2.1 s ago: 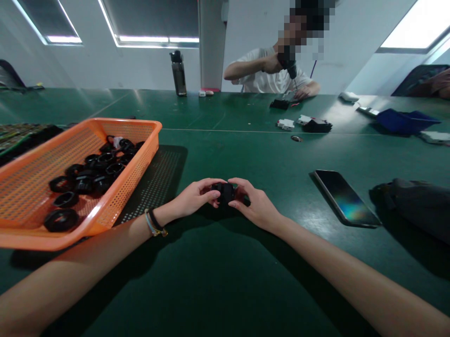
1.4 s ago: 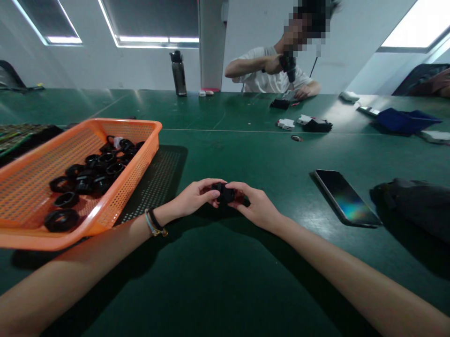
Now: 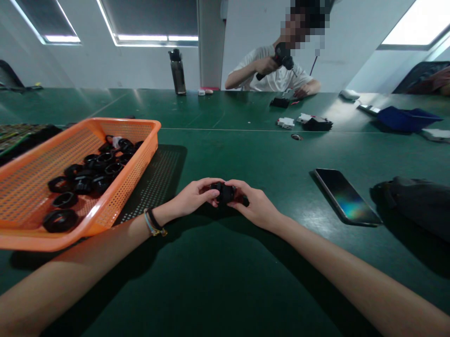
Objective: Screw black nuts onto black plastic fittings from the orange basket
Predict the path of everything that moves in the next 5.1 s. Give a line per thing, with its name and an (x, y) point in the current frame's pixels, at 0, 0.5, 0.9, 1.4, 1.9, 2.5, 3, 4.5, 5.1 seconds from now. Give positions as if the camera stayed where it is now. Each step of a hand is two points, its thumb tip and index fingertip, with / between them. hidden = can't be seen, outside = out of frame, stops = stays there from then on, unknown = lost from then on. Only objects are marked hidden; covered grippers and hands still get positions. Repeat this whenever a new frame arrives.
black plastic fitting with nut: (224, 193) (224, 193) (224, 195) (224, 194) (229, 195) (228, 197) (227, 197) (230, 200) (231, 205)
left hand: (220, 194)/(225, 183) (219, 194)/(226, 184) (221, 197)/(227, 186) (220, 195)/(226, 185) (226, 202)/(229, 198) (226, 207)/(229, 193) (225, 208)/(230, 192) (231, 211)/(232, 193) (219, 205)/(231, 198)
right hand: (230, 203)/(223, 186) (229, 204)/(223, 185) (228, 205)/(224, 186) (226, 203)/(222, 185) (226, 206)/(225, 188) (226, 205)/(225, 191) (227, 203)/(224, 192) (234, 215)/(230, 192) (239, 207)/(226, 201)

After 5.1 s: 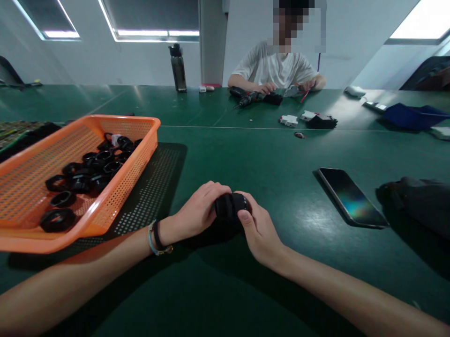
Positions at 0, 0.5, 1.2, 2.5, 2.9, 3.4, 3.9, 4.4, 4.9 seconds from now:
black plastic fitting with nut: (231, 206) (228, 194) (225, 194) (228, 200) (228, 195) (229, 192) (231, 191) (230, 191) (228, 194)
left hand: (219, 205)/(232, 199) (214, 174)/(225, 193) (215, 183)/(221, 195) (214, 183)/(227, 196) (214, 177)/(227, 194) (214, 176)/(226, 190) (221, 176)/(229, 189) (222, 181)/(225, 194) (220, 186)/(223, 194)
right hand: (240, 208)/(226, 201) (227, 203)/(226, 184) (224, 203)/(223, 186) (226, 211)/(223, 190) (225, 207)/(224, 184) (227, 196)/(228, 186) (235, 177)/(231, 186) (236, 188)/(230, 187) (236, 183)/(229, 188)

